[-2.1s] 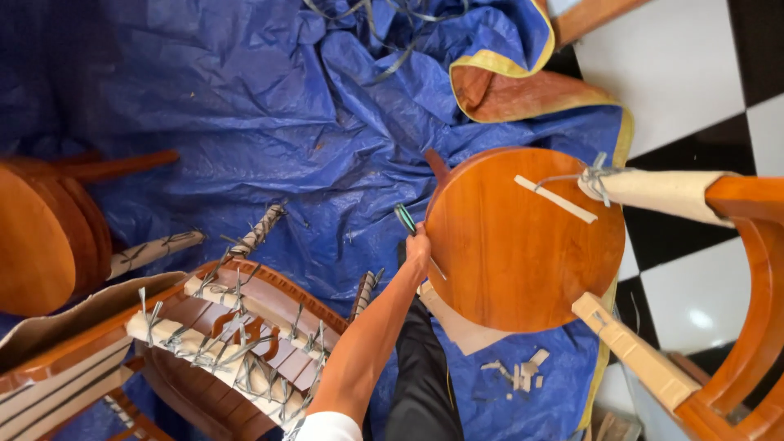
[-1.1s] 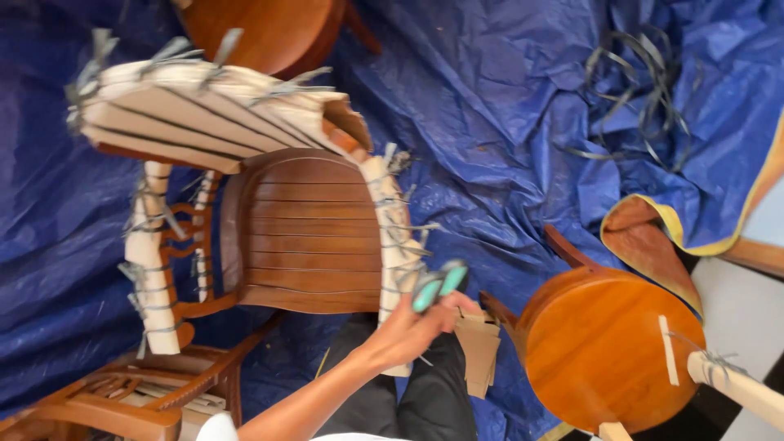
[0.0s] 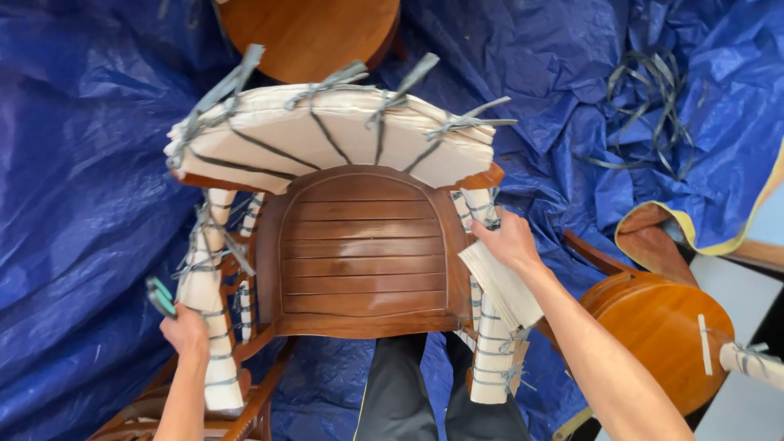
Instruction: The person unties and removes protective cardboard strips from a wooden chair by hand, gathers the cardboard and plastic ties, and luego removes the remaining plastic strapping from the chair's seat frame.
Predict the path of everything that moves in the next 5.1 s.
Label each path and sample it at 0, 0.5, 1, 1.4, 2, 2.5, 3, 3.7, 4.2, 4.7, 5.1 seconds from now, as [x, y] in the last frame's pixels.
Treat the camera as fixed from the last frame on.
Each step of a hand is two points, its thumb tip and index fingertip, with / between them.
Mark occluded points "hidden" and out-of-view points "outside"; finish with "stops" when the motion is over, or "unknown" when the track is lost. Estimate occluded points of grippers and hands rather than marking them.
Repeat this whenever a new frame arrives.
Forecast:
teal-handled scissors: [164, 303] [163, 318] [164, 314] [165, 312] [162, 301] [167, 300] [170, 299] outside outside outside outside
wooden armchair wrapped in cardboard: [355, 239] [365, 244] [367, 237] [365, 240] [362, 241] [363, 242] [365, 242] outside stops
small stack of cardboard pieces: [500, 282] [505, 291] [501, 287] [502, 290] [504, 285] [506, 285] [500, 289] outside outside outside outside
left hand: [177, 301]/[183, 311] [177, 316]/[184, 318] [183, 307]/[191, 301] [188, 307]/[199, 306] [178, 301]/[185, 297] [180, 300]/[193, 301] [181, 299]/[194, 304] outside outside outside outside
right hand: [469, 221]/[489, 214] [483, 231]/[497, 225] [479, 230]/[489, 231] [477, 232]/[489, 234] [476, 230]/[490, 231] [478, 226]/[493, 225] [476, 229]/[488, 224] [545, 417]/[542, 416] outside outside outside

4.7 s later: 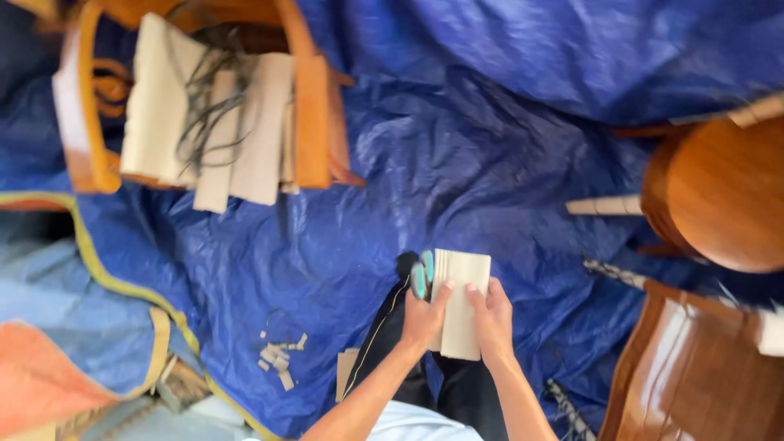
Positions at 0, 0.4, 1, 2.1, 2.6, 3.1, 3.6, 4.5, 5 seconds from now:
teal-handled scissors: [423, 278] [340, 235] [238, 226] [187, 128] [175, 125] [192, 128] [210, 130] [226, 133] [245, 135]
small stack of cardboard pieces: [461, 303] [385, 238] [265, 183] [281, 134] [281, 138] [277, 134] [273, 136] hidden hidden
bundle of long corrugated cardboard sheets: [214, 116] [214, 116] [214, 116] [134, 35] [136, 39] [144, 51] [155, 56] [170, 55] [175, 61]
left hand: [451, 285]/[451, 275] [358, 231]/[362, 227] [240, 207]/[253, 210] [188, 135]/[177, 134] [183, 122]/[176, 134] [209, 143]/[185, 139] [221, 140]/[208, 135] [232, 143]/[229, 136] [251, 151]/[241, 138]
right hand: [471, 286]/[468, 280] [388, 218]/[388, 219] [263, 165]/[274, 162] [274, 128]/[307, 126] [271, 132]/[294, 136] [264, 129]/[285, 134] [262, 131]/[281, 135] [269, 122]/[286, 125] [247, 121]/[291, 119]

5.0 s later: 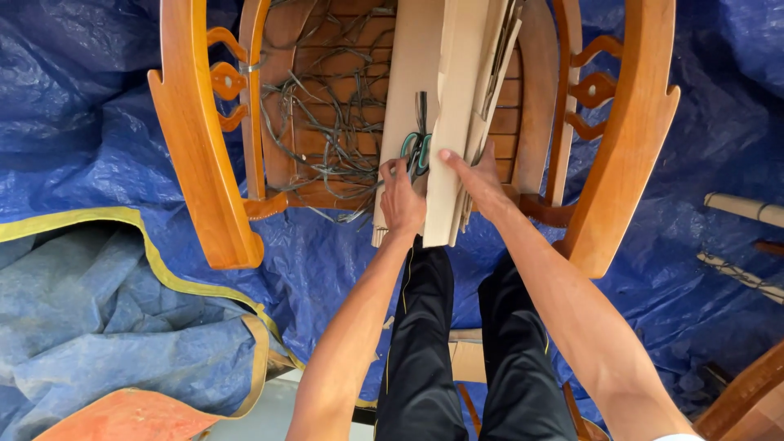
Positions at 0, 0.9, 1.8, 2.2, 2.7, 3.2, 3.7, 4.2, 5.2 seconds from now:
teal-handled scissors: [414, 157] [355, 158] [367, 161] [405, 168] [457, 244] [499, 377] outside outside outside
small stack of cardboard pieces: hidden hidden hidden hidden [530, 179] [558, 249] [731, 342] outside hidden
bundle of long corrugated cardboard sheets: [443, 120] [444, 123] [446, 120] [454, 126] [480, 158] [498, 215] [664, 278] outside outside
left hand: [425, 185]/[407, 160] [367, 171]/[350, 147] [391, 174]/[350, 164] [438, 192]/[397, 168] [492, 272]/[457, 234] [544, 383]/[509, 355] outside outside outside
right hand: [441, 151]/[483, 133] [467, 153]/[490, 139] [468, 153]/[501, 142] [457, 156]/[497, 144] [492, 203]/[489, 193] [518, 270]/[514, 246] [688, 352]/[671, 319] outside outside

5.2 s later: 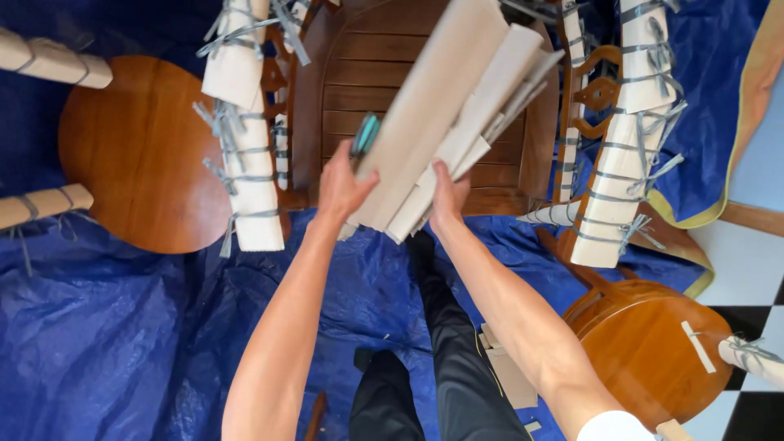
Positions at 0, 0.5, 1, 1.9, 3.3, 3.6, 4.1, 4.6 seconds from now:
teal-handled scissors: [364, 138] [352, 134] [405, 117] [417, 90] hidden hidden hidden hidden
bundle of long corrugated cardboard sheets: [439, 120] [421, 115] [418, 106] [418, 106] [418, 106] [418, 106] hidden hidden
left hand: [376, 171]/[357, 141] [358, 151]/[337, 128] [412, 135]/[419, 132] [368, 199]/[331, 194] outside outside outside outside
right hand: [438, 162]/[455, 154] [464, 140]/[483, 131] [419, 173]/[419, 155] [433, 130]/[440, 125] outside outside outside outside

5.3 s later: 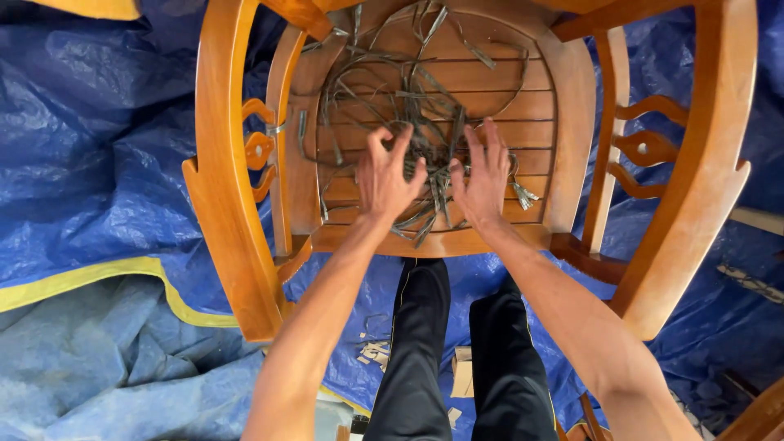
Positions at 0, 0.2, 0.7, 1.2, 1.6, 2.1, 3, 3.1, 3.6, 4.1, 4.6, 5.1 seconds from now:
tangled pile of gray plastic ties: [419, 135] [427, 138] [468, 136] [462, 153] [453, 139] [455, 135] [461, 150] stops
small bunch of gray plastic ties: hidden hidden hidden hidden hidden hidden hidden hidden hidden [448, 238] [424, 258] [439, 293]
left hand: [419, 162]/[405, 125] [390, 103]/[372, 62] [479, 154]/[457, 144] [463, 245]/[423, 189] [443, 208]/[426, 161] [434, 176]/[402, 115] [438, 174]/[416, 117] [419, 188]/[398, 130] [484, 257]/[469, 244] [454, 238]/[452, 234] [426, 244]/[439, 230] [442, 282]/[443, 280]
right hand: [457, 163]/[469, 127] [489, 164]/[528, 139] [448, 167]/[491, 128] [476, 148]/[492, 130] [463, 153]/[503, 93] [475, 123]/[487, 71] [480, 180]/[523, 140] [496, 194]/[539, 161] [500, 241]/[501, 233] [466, 274]/[476, 255] [463, 281]/[451, 279] [457, 314]/[453, 305]

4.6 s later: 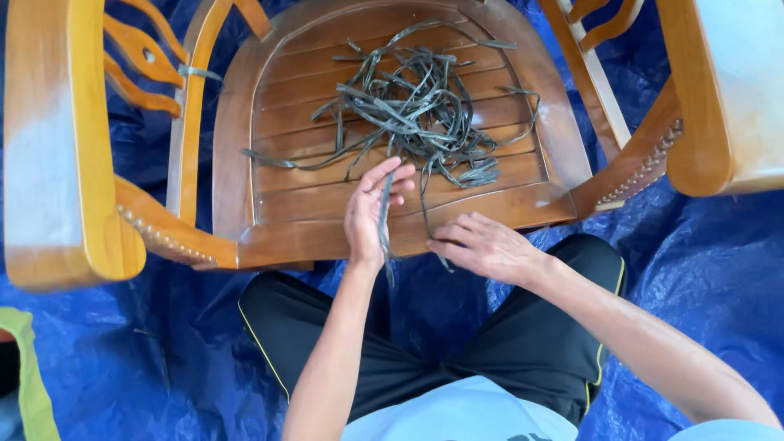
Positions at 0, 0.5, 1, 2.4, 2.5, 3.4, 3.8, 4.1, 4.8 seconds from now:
small bunch of gray plastic ties: [385, 214] [400, 221] [482, 198] [441, 177] [435, 167] [467, 203] [478, 203] [465, 199] [540, 231]
left hand: [379, 182]/[394, 159] [408, 220]/[416, 234] [442, 253]/[440, 260] [441, 185]/[457, 184] [437, 183]/[456, 190] [458, 224]/[460, 247] [483, 231]/[485, 255] [476, 223]/[473, 251] [326, 177]/[319, 177]
right hand: [457, 258]/[433, 243] [426, 218]/[418, 210] [513, 164]/[486, 178] [462, 219]/[431, 234] [468, 217]/[435, 223] [453, 201]/[446, 208] [505, 188]/[477, 197] [489, 211]/[453, 203] [537, 200]/[537, 230]

